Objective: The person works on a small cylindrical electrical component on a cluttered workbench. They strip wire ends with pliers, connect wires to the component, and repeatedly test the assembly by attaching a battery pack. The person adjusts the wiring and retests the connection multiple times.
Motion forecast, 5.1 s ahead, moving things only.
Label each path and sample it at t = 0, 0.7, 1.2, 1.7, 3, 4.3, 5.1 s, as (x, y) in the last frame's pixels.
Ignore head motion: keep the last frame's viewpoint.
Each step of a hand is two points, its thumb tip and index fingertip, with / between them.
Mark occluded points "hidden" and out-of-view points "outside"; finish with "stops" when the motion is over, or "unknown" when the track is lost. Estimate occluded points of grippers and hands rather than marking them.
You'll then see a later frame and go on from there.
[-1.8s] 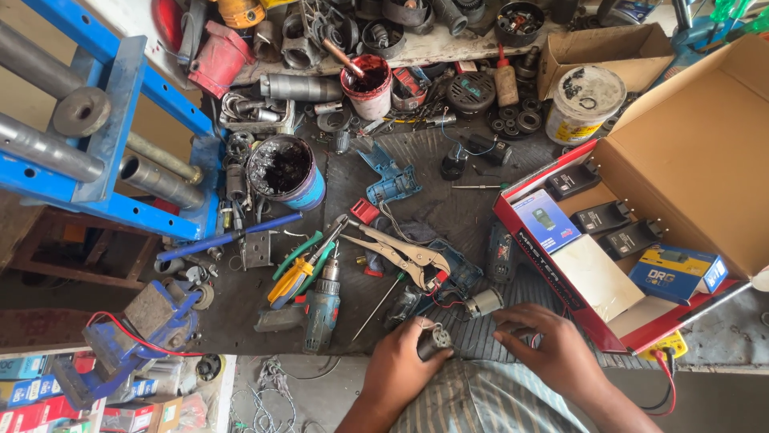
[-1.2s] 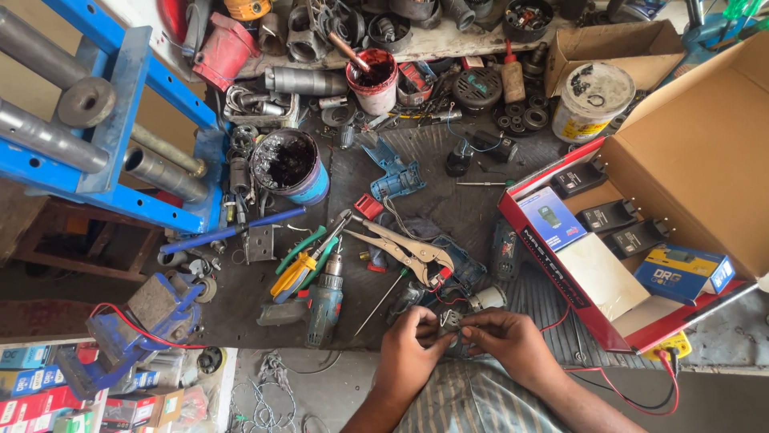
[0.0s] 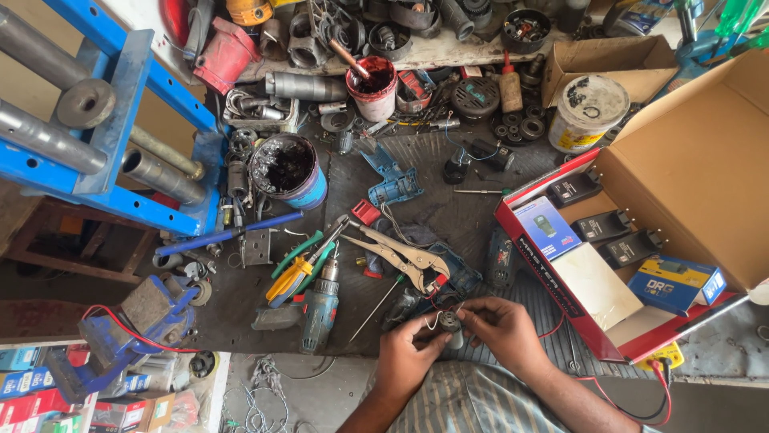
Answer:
short white wire: (433, 321) (433, 325) (432, 317) hidden hidden hidden (407, 334)
left hand: (448, 336)/(442, 311) (449, 339)/(443, 316) (434, 329)/(430, 315) (425, 306)/(426, 298) (432, 298)/(429, 290) (429, 331)/(423, 320) (376, 330)/(372, 315)
right hand: (462, 315)/(459, 309) (456, 320)/(454, 308) (455, 313)/(450, 307) (452, 311)/(449, 299) (446, 314)/(449, 302) (498, 342)/(507, 330) (427, 358)/(429, 349)

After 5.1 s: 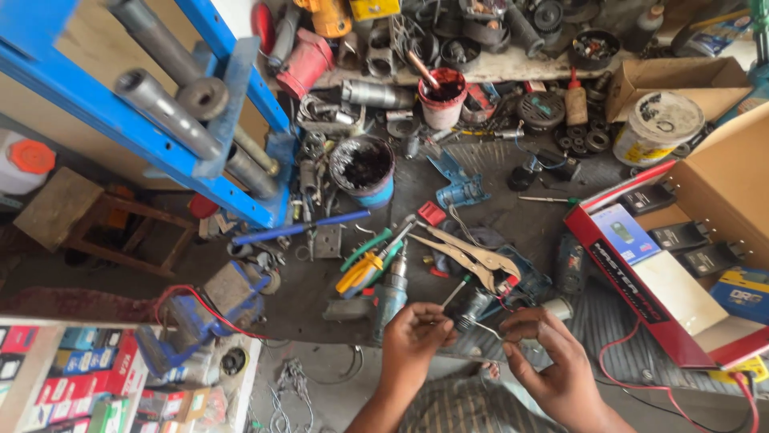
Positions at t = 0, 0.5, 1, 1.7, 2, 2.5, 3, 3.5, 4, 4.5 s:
yellow-handled long-nose pliers: (369, 265) (381, 261) (346, 313) (370, 350) (379, 349) (374, 351) (380, 366) (278, 314) (388, 391) (385, 383)
short white wire: (483, 326) (483, 357) (483, 392) (400, 372) (409, 367) (412, 347) (416, 359) (420, 371) (424, 382) (419, 378)
left hand: (449, 322)/(443, 308) (374, 281)/(367, 252) (336, 342)/(359, 304) (392, 371)/(393, 346) (398, 358)/(400, 343) (372, 373)/(360, 319) (374, 377)/(371, 342) (282, 318)/(300, 285) (393, 407)/(399, 366) (396, 400)/(388, 347)
right hand: (507, 349)/(510, 340) (484, 386)/(499, 393) (506, 423)/(508, 416) (405, 397)/(410, 389) (429, 356)/(428, 358) (421, 359)/(418, 346) (411, 370)/(415, 369) (430, 402)/(427, 405) (434, 391)/(433, 386) (438, 391)/(433, 383)

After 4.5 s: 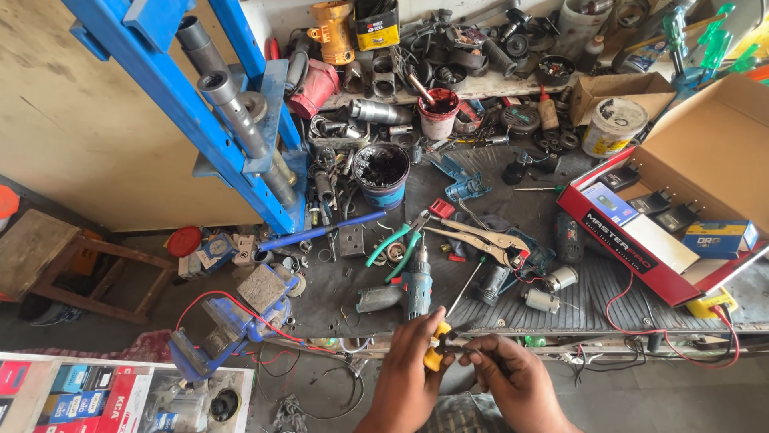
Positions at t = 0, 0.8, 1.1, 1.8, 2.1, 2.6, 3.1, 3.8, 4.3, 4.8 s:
yellow-handled long-nose pliers: (439, 344) (458, 359) (468, 368) (443, 304) (475, 282) (539, 259) (564, 267) (564, 271) (580, 273) (558, 277)
short white wire: (458, 349) (476, 367) (481, 347) (492, 305) (497, 288) (535, 287) (556, 296) (558, 278) hidden hidden
left hand: (449, 360)/(440, 308) (475, 369)/(465, 345) (492, 396)/(485, 379) (462, 292)/(451, 288) (478, 289)/(476, 266) (522, 264)/(542, 234) (551, 264)/(567, 240) (548, 283)/(563, 251) (587, 280)/(576, 253) (568, 278)/(574, 269)
right hand: (477, 357)/(471, 351) (490, 372)/(484, 375) (497, 376)/(490, 375) (527, 331)/(511, 326) (518, 313)/(514, 289) (548, 295)/(541, 280) (570, 308)/(559, 287) (566, 290)/(562, 289) (569, 297)/(576, 295) (552, 319)/(556, 315)

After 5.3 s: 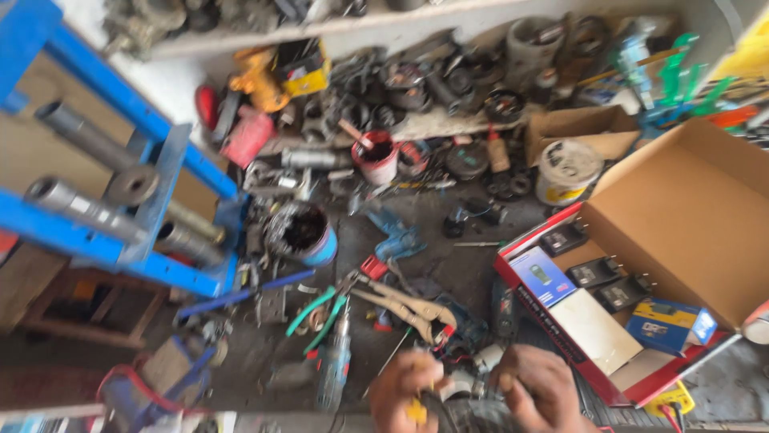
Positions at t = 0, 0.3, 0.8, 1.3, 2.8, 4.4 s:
yellow-handled long-nose pliers: (422, 405) (433, 371) (444, 374) (445, 385) (455, 403) hidden
left hand: (445, 387)/(437, 371) (455, 371)/(444, 358) (442, 370)/(449, 345) (458, 363)/(446, 356) (467, 396)/(463, 377) unknown
right hand: (505, 379)/(500, 379) (464, 395)/(478, 351) (466, 393)/(469, 375) (466, 401)/(467, 380) (486, 410)/(487, 402) (529, 348)/(524, 349)

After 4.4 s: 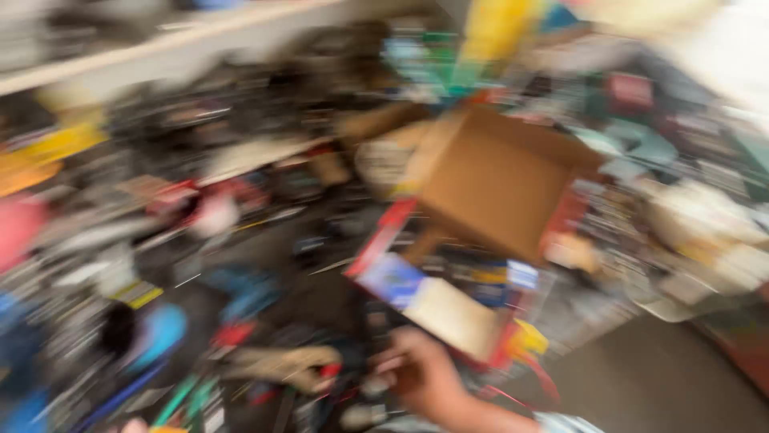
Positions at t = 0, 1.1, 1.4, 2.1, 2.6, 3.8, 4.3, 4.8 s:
small cylindrical metal motor: hidden (351, 427) (351, 427) (351, 427) (351, 427) (351, 427) (351, 427) (371, 424)
short white wire: hidden (345, 412) (334, 416) outside outside outside outside outside
right hand: (390, 357)/(387, 359) (362, 376)/(363, 369) (357, 395)/(354, 385) outside/(343, 415) outside outside outside outside/(369, 411)

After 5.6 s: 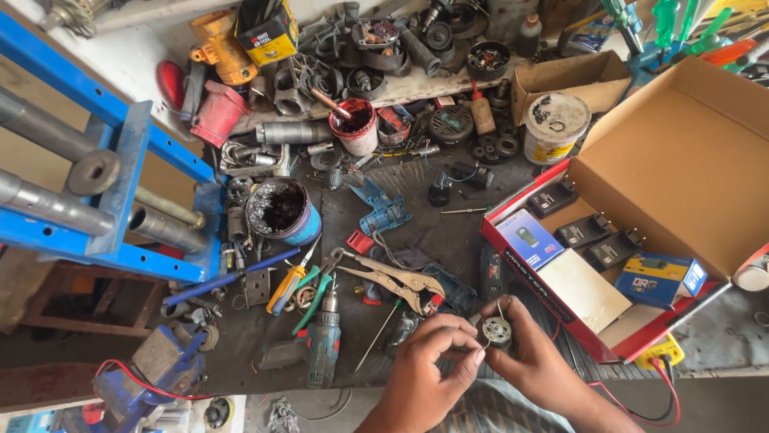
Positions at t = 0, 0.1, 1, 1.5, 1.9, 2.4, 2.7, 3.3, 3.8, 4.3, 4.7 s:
small cylindrical metal motor: (496, 332) (493, 329) (493, 333) (487, 333) (486, 333) (474, 347) (478, 341) (471, 343) (466, 345) (458, 361) (462, 375)
short white wire: (485, 345) (485, 343) (480, 345) (472, 349) (465, 352) (458, 356) (462, 345) (454, 325) (448, 352) (450, 367) (451, 378)
left hand: (479, 353)/(474, 346) (481, 352)/(475, 344) (479, 349)/(474, 343) (472, 358)/(490, 337) (473, 355)/(474, 335) (462, 355)/(461, 354) (459, 363)/(455, 351) (457, 346)/(455, 351) (455, 367)/(445, 344) (453, 375)/(449, 368) (447, 399)/(442, 378)
right hand: (482, 352)/(482, 318) (481, 350)/(482, 311) (477, 352)/(489, 287) (483, 357)/(487, 285) (482, 355)/(486, 283) (478, 364)/(475, 307) (476, 363)/(480, 304) (472, 358)/(472, 307) (468, 364)/(470, 309) (468, 377)/(459, 331) (466, 394)/(457, 336)

